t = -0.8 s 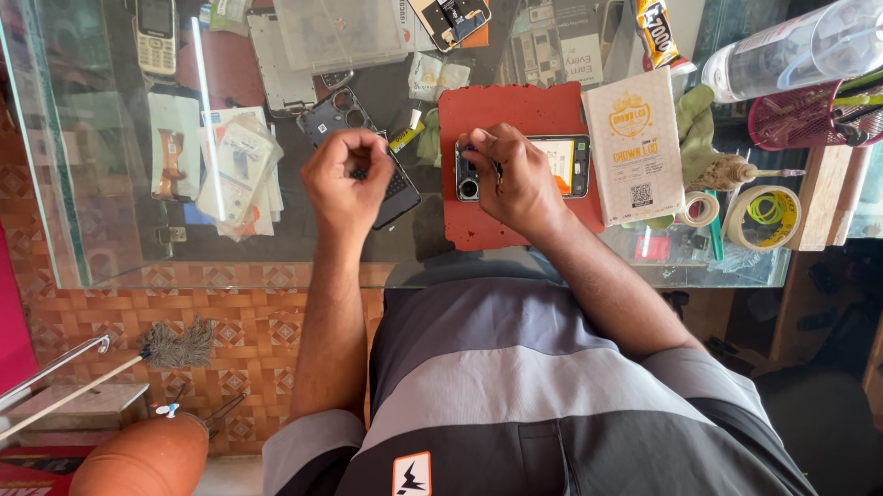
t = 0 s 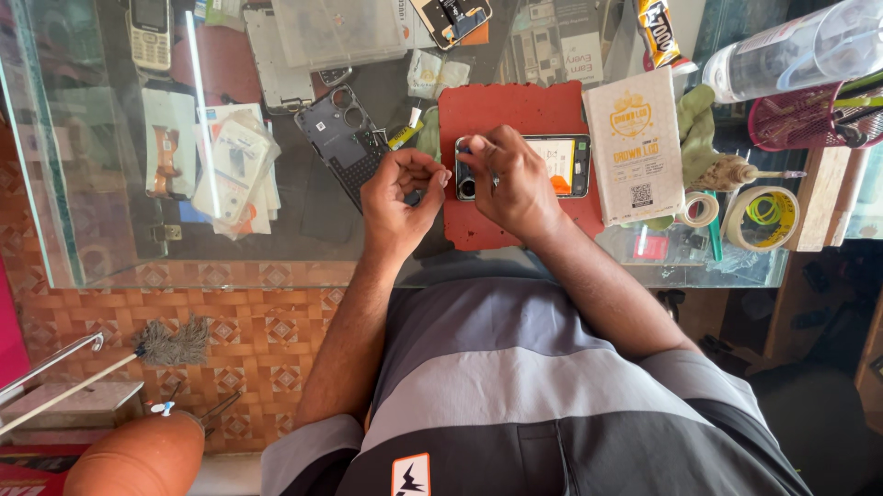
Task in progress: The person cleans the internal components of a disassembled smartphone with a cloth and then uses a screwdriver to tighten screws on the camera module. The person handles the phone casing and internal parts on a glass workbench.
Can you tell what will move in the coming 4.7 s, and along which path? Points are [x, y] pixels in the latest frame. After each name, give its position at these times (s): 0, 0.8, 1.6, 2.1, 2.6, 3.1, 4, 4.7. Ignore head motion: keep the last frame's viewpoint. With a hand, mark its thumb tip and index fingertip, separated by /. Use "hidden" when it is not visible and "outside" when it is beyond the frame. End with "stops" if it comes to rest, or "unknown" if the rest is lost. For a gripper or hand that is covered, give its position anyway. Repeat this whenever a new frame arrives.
blue screwdriver: [469, 147] [475, 150] [533, 168] [514, 200] [501, 211] [518, 216] [599, 172] [627, 154]
left hand: [442, 175]/[429, 159] [451, 178]/[432, 159] [457, 195]/[431, 176] [472, 205]/[444, 180] [471, 203]/[447, 179] [487, 206]/[467, 180] [558, 180]/[566, 139] [560, 174]/[588, 130]
right hand: [470, 154]/[479, 138] [477, 153]/[486, 136] [518, 179]/[568, 162] [501, 210]/[552, 195] [487, 216]/[526, 212] [498, 218]/[542, 220] [593, 182]/[630, 177] [617, 167]/[666, 149]

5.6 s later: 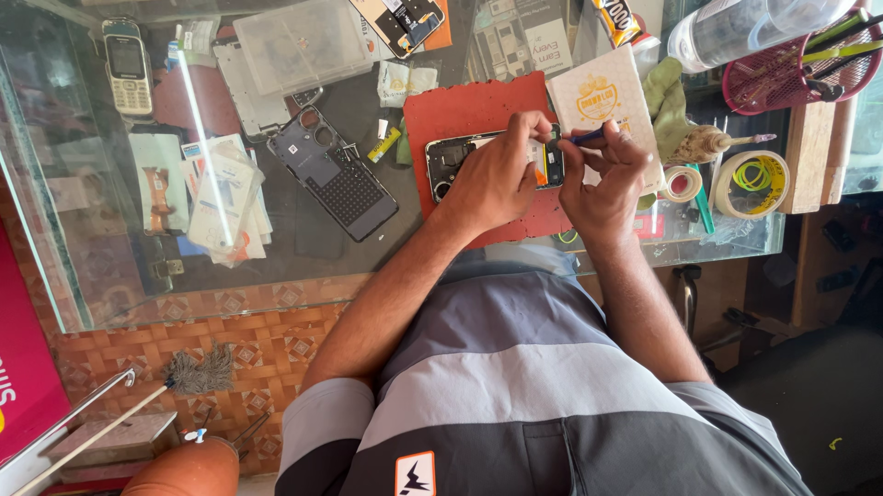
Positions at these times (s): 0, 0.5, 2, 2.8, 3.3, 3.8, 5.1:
blue screwdriver: [585, 136] [572, 130] [582, 128] [627, 144] [567, 134] [576, 114] [576, 114]
opened smartphone with exposed battery: [494, 164] [490, 162] [493, 159] [471, 166] [466, 162] stops
left hand: [528, 165]/[539, 122] [537, 196]/[529, 148] [508, 165]/[529, 134] [503, 203]/[502, 151] [509, 186]/[506, 159] [515, 170]/[516, 152] [516, 169]/[510, 168]
right hand: [570, 145]/[609, 126] [560, 156]/[597, 137] [562, 139]/[603, 119] [604, 149]/[673, 137] [569, 150]/[575, 142] [578, 179]/[582, 150] [632, 177]/[649, 145]

